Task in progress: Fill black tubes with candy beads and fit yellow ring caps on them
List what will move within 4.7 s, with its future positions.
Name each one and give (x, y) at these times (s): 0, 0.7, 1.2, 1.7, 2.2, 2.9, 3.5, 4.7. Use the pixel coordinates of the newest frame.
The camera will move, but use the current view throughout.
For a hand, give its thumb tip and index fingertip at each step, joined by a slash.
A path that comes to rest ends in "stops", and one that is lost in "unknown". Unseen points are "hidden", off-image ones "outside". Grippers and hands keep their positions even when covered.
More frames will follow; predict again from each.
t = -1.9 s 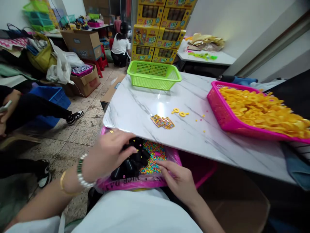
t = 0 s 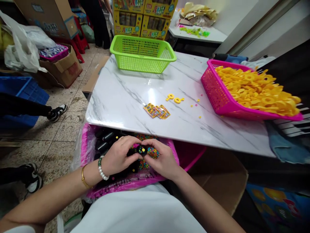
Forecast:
black tube: (141, 150) (145, 89) (145, 88) (145, 88) (145, 88) (141, 96) (145, 110) (145, 113)
handful of yellow ring caps: hidden hidden hidden hidden hidden hidden (258, 96) (186, 101)
left hand: (141, 155)/(141, 145) (136, 154)/(135, 151) (136, 154)/(137, 151) (135, 156)/(130, 158) (146, 94)/(136, 81) (144, 101)/(143, 98) (147, 116)/(148, 109) (146, 120)/(149, 115)
right hand: (147, 152)/(143, 144) (146, 92)/(146, 85) (151, 113)/(146, 109) (143, 150)/(134, 147) (163, 139)/(155, 135) (241, 91)/(276, 81) (245, 92)/(263, 86) (193, 104)/(196, 100)

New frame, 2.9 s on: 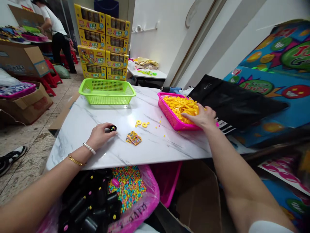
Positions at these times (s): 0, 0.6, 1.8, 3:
black tube: (111, 129) (115, 141) (116, 145) (113, 149)
handful of yellow ring caps: hidden (191, 116) (149, 126) (144, 128)
left hand: (115, 132)/(115, 129) (119, 146)/(119, 139) (119, 151)/(121, 145) (119, 151)/(118, 148)
right hand: (181, 113)/(196, 106) (184, 113)/(192, 109) (155, 127)/(156, 124) (121, 166)/(118, 157)

